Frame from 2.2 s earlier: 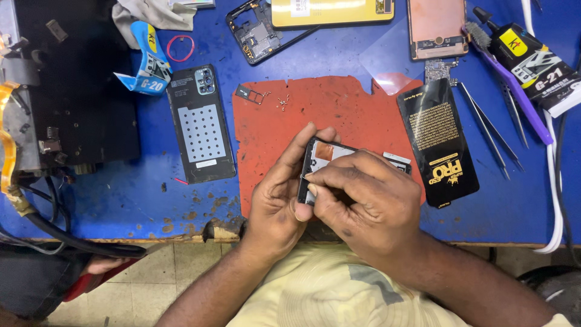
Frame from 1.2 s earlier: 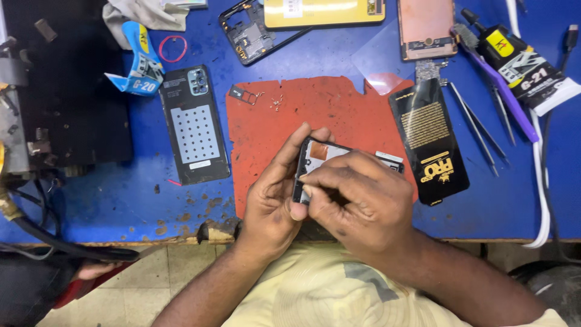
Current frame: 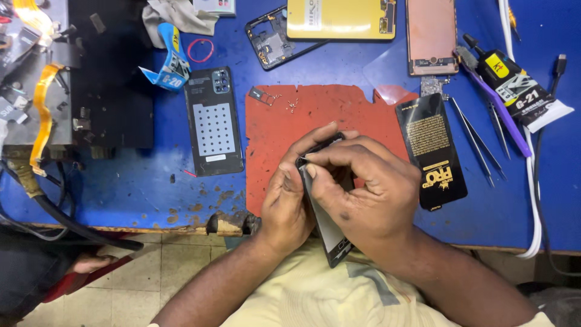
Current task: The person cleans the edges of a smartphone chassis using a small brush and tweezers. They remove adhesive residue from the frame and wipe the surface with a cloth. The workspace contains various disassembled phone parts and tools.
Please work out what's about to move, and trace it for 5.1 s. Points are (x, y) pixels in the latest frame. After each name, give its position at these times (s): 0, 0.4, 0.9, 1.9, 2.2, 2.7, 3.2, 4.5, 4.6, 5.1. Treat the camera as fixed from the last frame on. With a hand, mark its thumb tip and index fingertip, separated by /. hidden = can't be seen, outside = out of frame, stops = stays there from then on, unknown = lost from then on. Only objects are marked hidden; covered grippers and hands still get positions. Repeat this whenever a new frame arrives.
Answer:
black smartphone chassis with grey inner plate: (329, 198) (328, 202) (328, 207) (321, 210) stops
left hand: (285, 166)/(331, 127) (282, 167)/(329, 133) (281, 163)/(330, 138) (282, 151)/(330, 136) (282, 150)/(331, 136) (283, 149)/(330, 135) (282, 147)/(330, 135) stops
right hand: (317, 166)/(320, 155) (312, 169)/(313, 157) (306, 176)/(308, 165) (316, 161)/(316, 150) (313, 160)/(313, 149) (312, 160)/(313, 151) (314, 162)/(314, 152) (311, 167)/(312, 155) (312, 167)/(310, 156) (314, 168)/(316, 159)

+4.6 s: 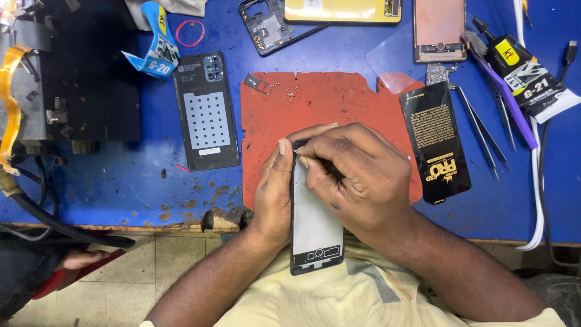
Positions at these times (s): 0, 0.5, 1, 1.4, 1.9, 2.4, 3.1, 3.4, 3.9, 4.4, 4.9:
black smartphone chassis with grey inner plate: (317, 205) (315, 204) (314, 148) (322, 157) (313, 148) (313, 145) (314, 149) (310, 149) (310, 148) (308, 150) (305, 150)
small thin metal scraper blade: (298, 153) (301, 156) (387, 128) (363, 143) (344, 135) (340, 131) (338, 132) (337, 135) (338, 130) (337, 143) (333, 148)
left hand: (279, 139)/(327, 129) (278, 137)/(327, 130) (316, 216)/(294, 132) (344, 209)/(320, 148) (333, 191)/(304, 134) (332, 190)/(302, 129) (331, 189)/(305, 139) (330, 186)/(300, 138) (328, 187)/(298, 136) (328, 186)/(298, 136) (328, 186)/(295, 141)
right hand: (312, 160)/(310, 148) (313, 161)/(315, 151) (396, 133)/(396, 119) (374, 146)/(372, 136) (357, 141)/(351, 132) (349, 140)/(348, 128) (345, 141)/(346, 128) (346, 143)/(346, 132) (347, 139)/(347, 126) (342, 151)/(344, 139) (341, 157)/(341, 145)

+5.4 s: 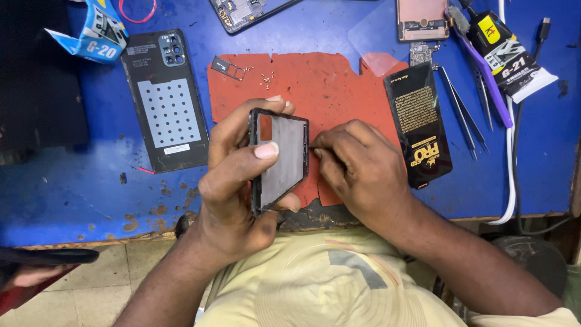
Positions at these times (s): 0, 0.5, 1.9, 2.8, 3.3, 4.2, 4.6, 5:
black smartphone chassis with grey inner plate: (281, 160) (282, 161) (301, 173) (298, 191) (298, 194) stops
small thin metal scraper blade: (312, 148) (315, 152) (323, 140) (321, 143) (318, 159) (319, 163) (319, 156) (315, 193)
left hand: (309, 201)/(268, 151) (307, 201)/(263, 154) (314, 224)/(300, 236) (298, 232)/(297, 266) (298, 233)/(300, 270) (295, 230)/(304, 269) (302, 239)/(308, 271) (301, 239)/(309, 270)
right hand: (322, 156)/(321, 143) (323, 158)/(323, 146) (331, 147)/(329, 135) (332, 149)/(330, 139) (329, 165)/(326, 155) (330, 167)/(328, 157) (329, 160)/(326, 149) (327, 197)/(323, 188)

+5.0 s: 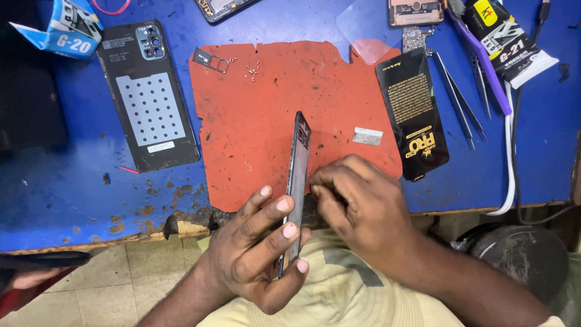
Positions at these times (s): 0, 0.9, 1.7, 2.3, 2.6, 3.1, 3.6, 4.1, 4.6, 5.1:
black smartphone chassis with grey inner plate: (295, 189) (296, 183) (301, 166) (303, 161) (299, 155) (291, 124) (297, 127) stops
small thin metal scraper blade: (310, 186) (313, 152) hidden hidden (337, 147) (337, 111) (312, 99) (313, 99) (311, 116) (311, 138)
left hand: (297, 233)/(304, 266) (307, 231)/(306, 255) (308, 225)/(313, 224) (310, 222)/(313, 216) (311, 225)/(303, 219) (294, 195)/(303, 172) (294, 204)/(297, 160) stops
right hand: (323, 190)/(318, 181) (323, 156)/(320, 146) (321, 203)/(323, 190) (325, 235)/(326, 225) (349, 153)/(346, 137) (349, 113)/(346, 103) (325, 103)/(320, 93) (327, 102)/(323, 90) (320, 121)/(320, 111) (319, 144)/(320, 131)

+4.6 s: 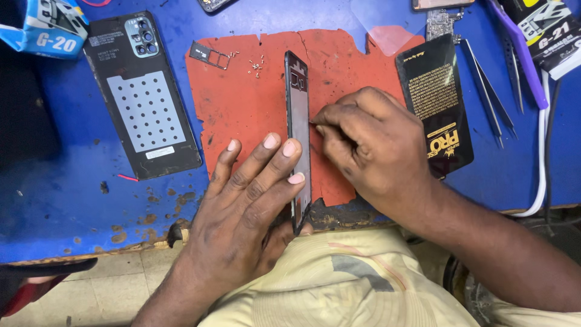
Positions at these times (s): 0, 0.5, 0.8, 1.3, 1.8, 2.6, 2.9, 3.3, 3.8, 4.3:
black smartphone chassis with grey inner plate: (299, 141) (297, 140) (297, 139) (295, 139) (293, 137) (279, 251) (344, 196) (415, 52) (342, 112) (167, 259)
small thin metal scraper blade: (313, 124) (313, 148) (312, 155) (313, 177) (311, 207) hidden hidden hidden hidden hidden
left hand: (293, 217)/(296, 178) (297, 218)/(295, 178) (297, 218)/(294, 179) (299, 220)/(292, 181) (298, 219)/(295, 179) (198, 323)/(233, 235) (153, 305)/(127, 246) outside outside outside/(28, 187)
right hand: (324, 129)/(324, 119) (323, 154)/(324, 141) (324, 164)/(324, 152) (323, 184)/(322, 175) (323, 214)/(322, 203) (327, 222)/(291, 208) (376, 200)/(343, 180) (415, 82)/(405, 28) (371, 156)/(341, 64) (257, 279)/(224, 205)

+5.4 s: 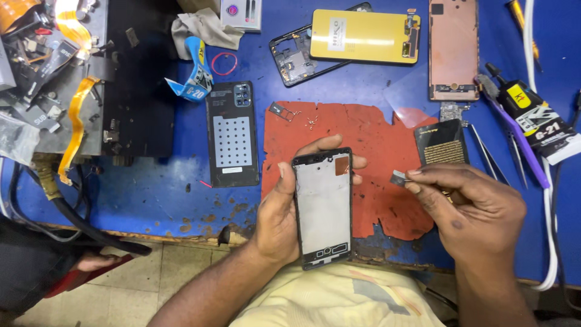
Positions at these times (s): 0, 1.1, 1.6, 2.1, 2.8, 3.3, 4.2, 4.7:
black smartphone chassis with grey inner plate: (323, 208) (349, 197) (350, 195) (352, 196) (351, 197) (352, 198) (355, 197) (354, 186)
small thin metal scraper blade: (408, 180) (325, 174) (324, 174) (331, 166) (325, 178) (332, 167) (339, 166) (321, 167)
left hand: (277, 161)/(337, 140) (309, 207)/(324, 153) (313, 206)/(325, 153) (318, 208)/(326, 157) (317, 210)/(326, 159) (320, 211)/(326, 160) (319, 216)/(321, 160) (324, 217)/(309, 157)
right hand: (415, 184)/(420, 173) (339, 180)/(339, 165) (337, 180)/(338, 168) (341, 167)/(346, 162) (335, 182)/(340, 173) (341, 171)/(346, 164) (347, 171)/(352, 165) (331, 172)/(333, 162)

